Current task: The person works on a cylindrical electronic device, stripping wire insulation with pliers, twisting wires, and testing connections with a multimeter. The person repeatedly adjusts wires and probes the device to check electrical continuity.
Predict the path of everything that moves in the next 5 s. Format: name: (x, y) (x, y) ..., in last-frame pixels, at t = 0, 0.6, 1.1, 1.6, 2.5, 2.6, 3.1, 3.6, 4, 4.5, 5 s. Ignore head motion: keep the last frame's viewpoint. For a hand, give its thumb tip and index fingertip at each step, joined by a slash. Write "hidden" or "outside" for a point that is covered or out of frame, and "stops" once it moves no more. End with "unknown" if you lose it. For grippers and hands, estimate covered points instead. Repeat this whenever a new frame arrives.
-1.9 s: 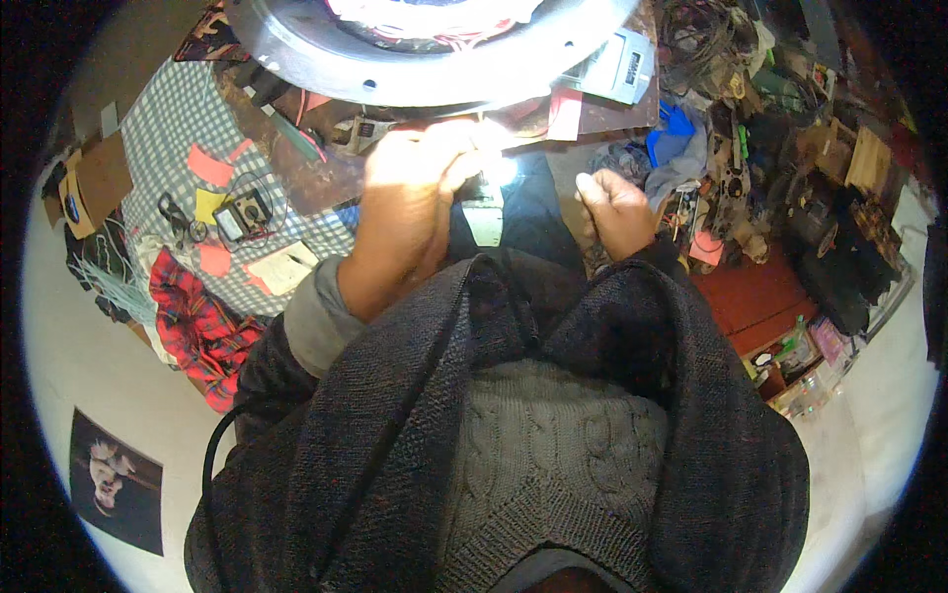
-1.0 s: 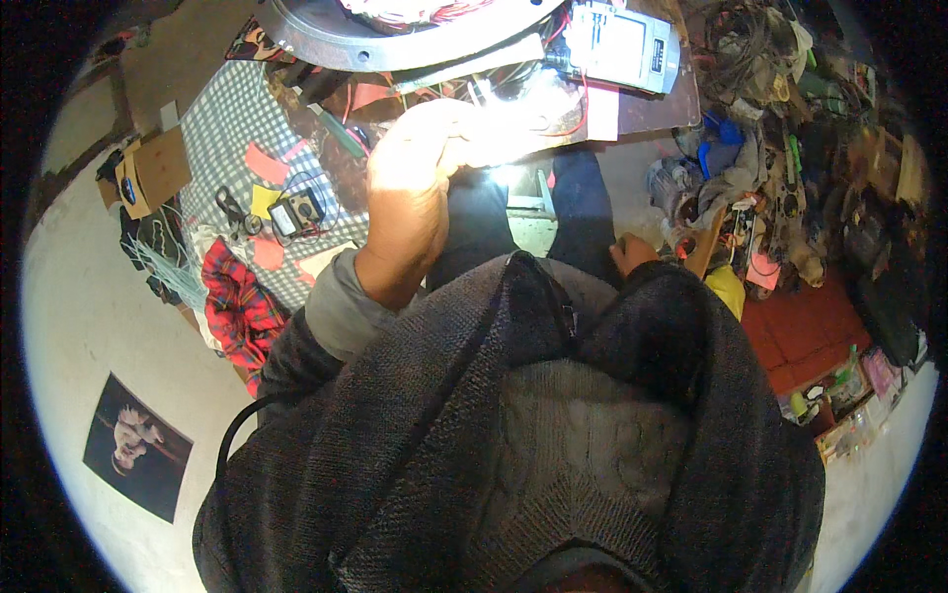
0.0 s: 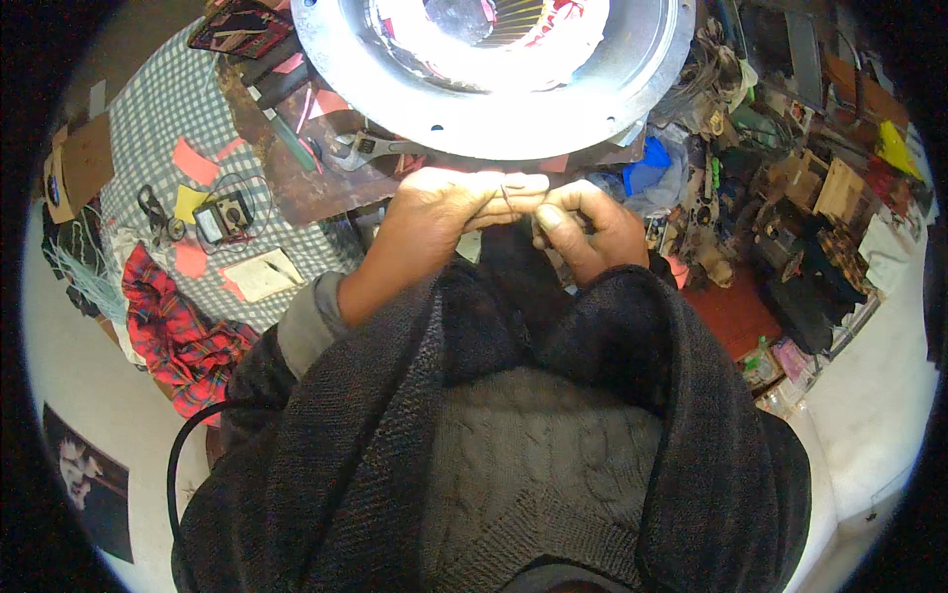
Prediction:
left hand: (493, 171)/(519, 188) (498, 191)/(497, 162) (507, 198)/(514, 178) (506, 195)/(514, 184) (498, 209)/(513, 212) (496, 207)/(512, 213) (505, 213)/(501, 233) (508, 192)/(503, 223) (491, 174)/(512, 163) (491, 174)/(501, 187) (455, 209)/(458, 218)
right hand: (544, 213)/(545, 211) (516, 217)/(517, 214) (722, 76)/(731, 43) outside outside outside outside outside outside (636, 193)/(635, 186) (469, 241)/(466, 229)

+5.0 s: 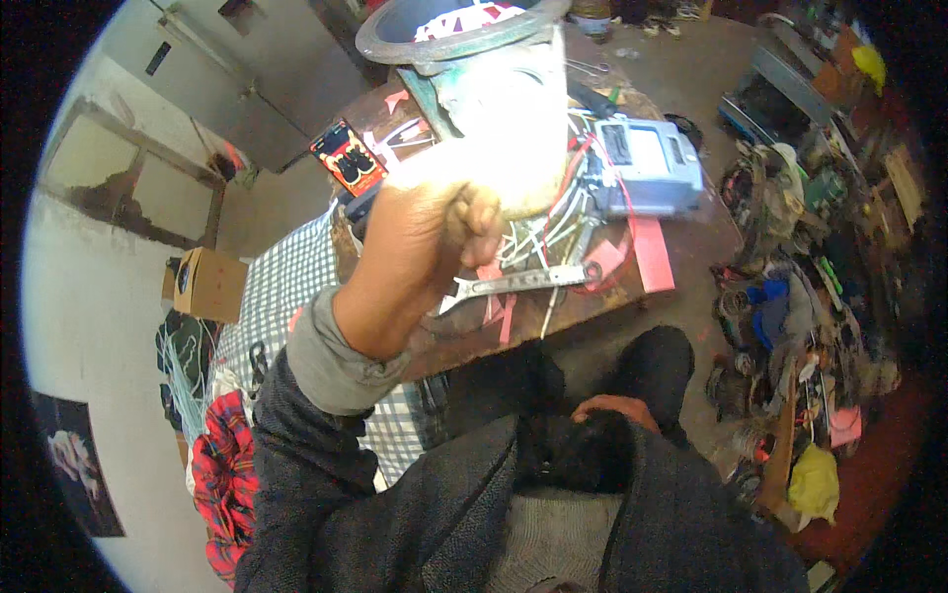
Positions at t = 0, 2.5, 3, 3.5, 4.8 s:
long flat metal tool with dark handle: (588, 68) (588, 68) (588, 68) (588, 68) (612, 36)
right hand: (586, 415)/(581, 403) (601, 320)/(603, 305) (691, 182)/(694, 155) (689, 102)/(696, 82) (622, 49)/(624, 42)

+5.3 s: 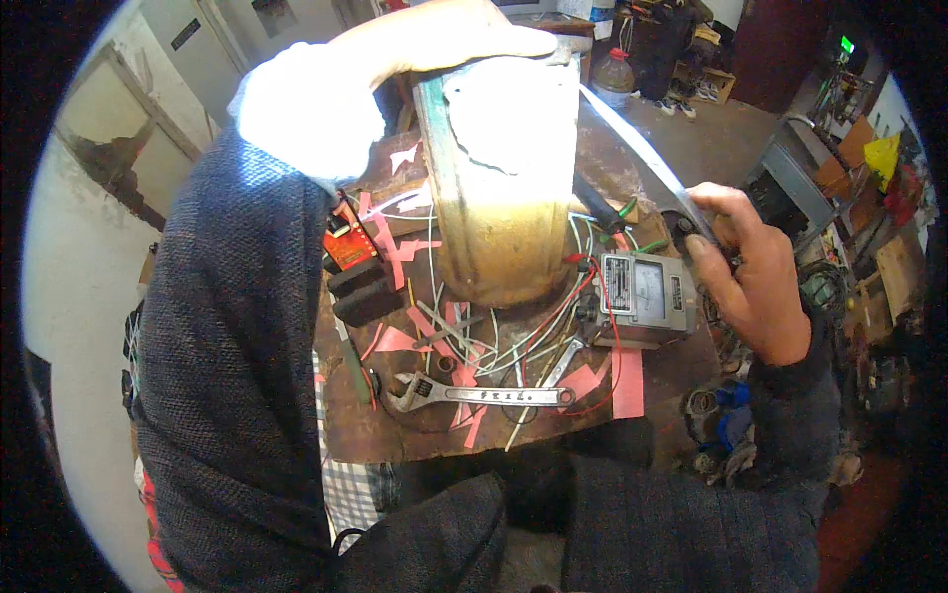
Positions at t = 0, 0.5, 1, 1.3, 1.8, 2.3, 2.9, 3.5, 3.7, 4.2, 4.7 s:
long flat metal tool with dark handle: (665, 175) (584, 112) (508, 65) (442, 79) (564, 74) (619, 80) (621, 119) (617, 138) (617, 118) (599, 192) (585, 145)
left hand: (550, 48)/(511, 69) (553, 32)/(509, 64) (536, 45)/(515, 67) (521, 50)/(499, 74) (522, 53)/(506, 68) (554, 37)/(514, 68) (546, 46)/(522, 62) (551, 49)/(514, 75) (558, 57)/(516, 74) (550, 59)/(517, 71) (533, 49)/(509, 60)
right hand: (703, 233)/(693, 201) (692, 161)/(679, 125) (678, 117)/(635, 76) (636, 142)/(612, 111) (557, 157)/(538, 128) (678, 117)/(655, 92) (660, 163)/(663, 150) (650, 172)/(652, 154) (644, 149)/(643, 129) (628, 208)/(627, 192) (603, 183)/(604, 158)

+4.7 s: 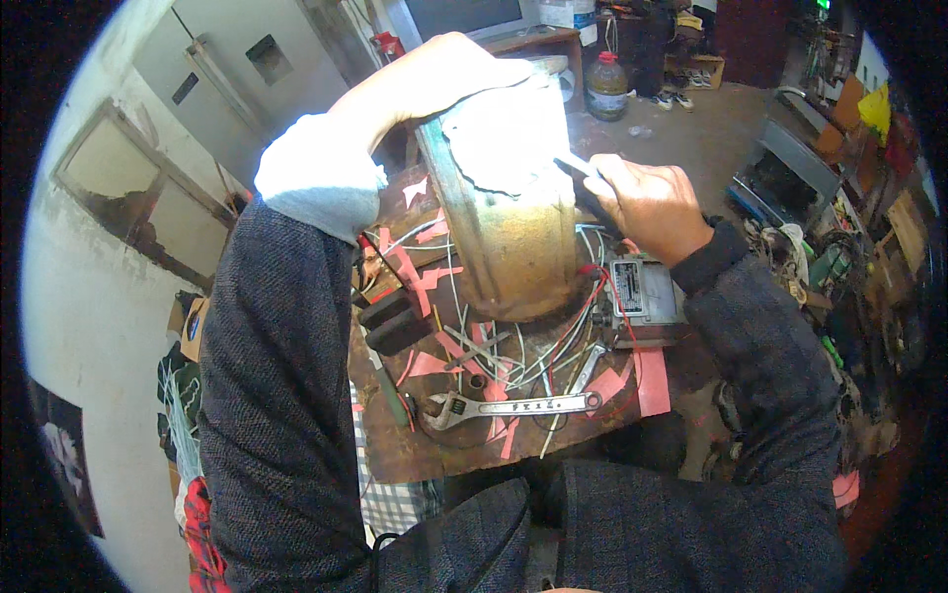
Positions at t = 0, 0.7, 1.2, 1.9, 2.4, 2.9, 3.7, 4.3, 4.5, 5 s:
long flat metal tool with dark handle: (569, 168) (597, 173) (624, 191) (528, 314) (536, 312) (598, 274) (547, 279) (600, 253) (595, 254) (563, 271)
left hand: (515, 78)/(497, 90) (523, 87)/(499, 100) (528, 119)/(494, 134) (486, 203)/(454, 150) (491, 290)/(519, 267) (518, 290)/(529, 262) (530, 282)/(554, 279) (504, 300)/(500, 276) (506, 298)/(497, 276) (495, 292)/(495, 271)
right hand: (600, 195)/(597, 171) (623, 199)/(627, 180) (683, 210)/(682, 196) (588, 362)/(570, 339) (594, 343)/(593, 319) (662, 294)/(656, 274) (606, 303)/(596, 274) (622, 273)/(635, 259) (616, 271)/(623, 255) (619, 320)/(615, 294)

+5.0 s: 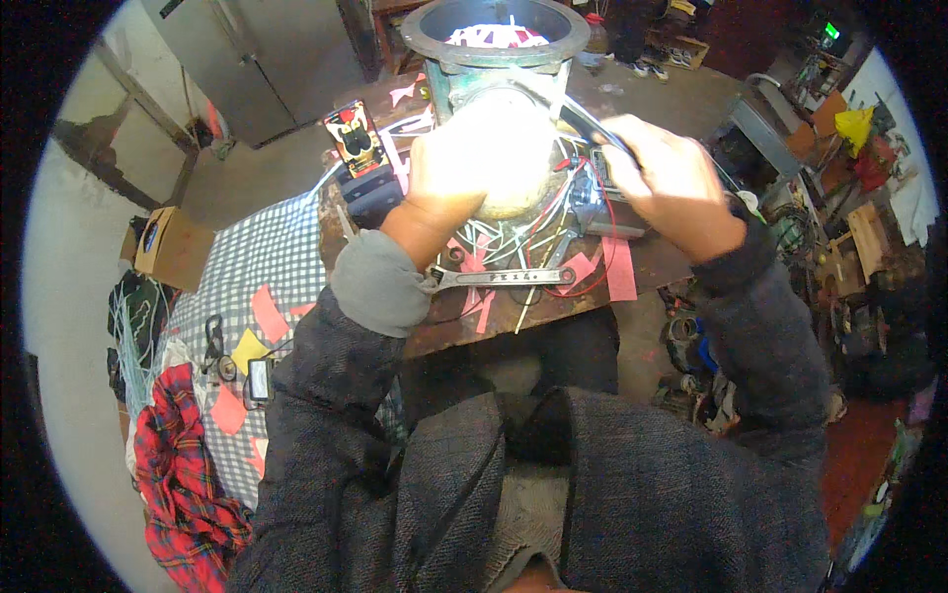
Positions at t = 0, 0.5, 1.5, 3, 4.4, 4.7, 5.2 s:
long flat metal tool with dark handle: (570, 113) (463, 89) (539, 91) (582, 241) (686, 245) stops
left hand: (497, 145)/(499, 128) (492, 146)/(495, 124) (507, 170)/(508, 154) (495, 129)/(503, 124) (476, 52)/(475, 38) (477, 49)/(479, 44) (463, 16)/(484, 6)
right hand: (614, 155)/(610, 137) (533, 139)/(523, 125) (533, 147)/(526, 138) (535, 283)/(536, 275) (665, 255)/(670, 257) (675, 255)/(675, 254) (685, 257)/(679, 263)

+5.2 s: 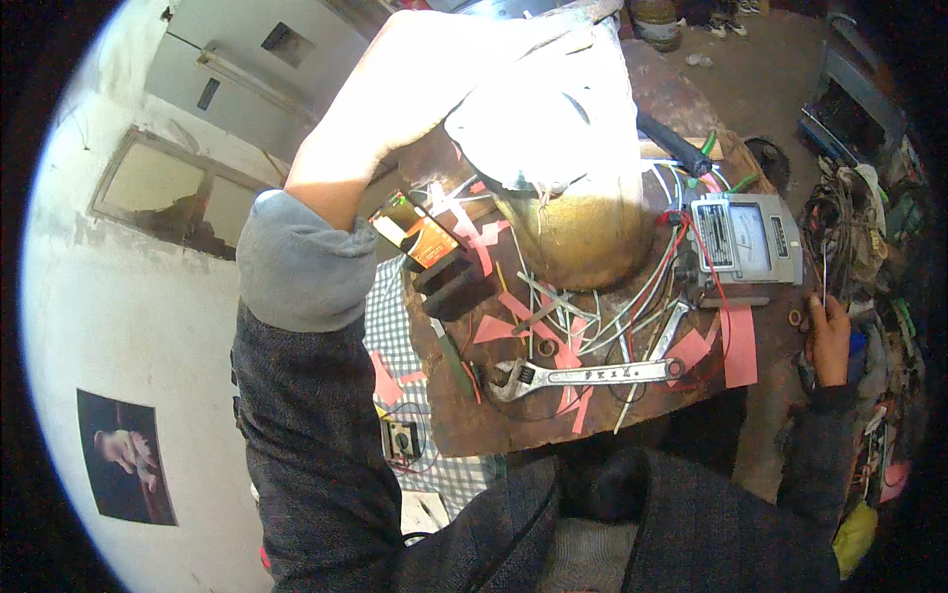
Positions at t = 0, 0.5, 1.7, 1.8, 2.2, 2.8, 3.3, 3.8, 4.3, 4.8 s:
long flat metal tool with dark handle: (824, 279) (823, 281) (634, 376) (605, 359) (604, 344) stops
left hand: (456, 64)/(479, 37) (491, 16)/(492, 18) (591, 122)/(573, 81) (583, 110)/(567, 85) (565, 82)/(555, 68) (512, 245)/(503, 225) (596, 234)/(613, 224) (596, 226)/(612, 203) (583, 226)/(609, 224) (605, 223)/(616, 198)
right hand: (815, 297)/(809, 300) (813, 303)/(806, 306) (660, 395)/(658, 370) (642, 373)/(631, 349) (662, 305)/(659, 283) (638, 298)/(629, 252) (642, 310)/(641, 262) (632, 295)/(622, 247) (624, 292)/(619, 243) (626, 291)/(622, 248)

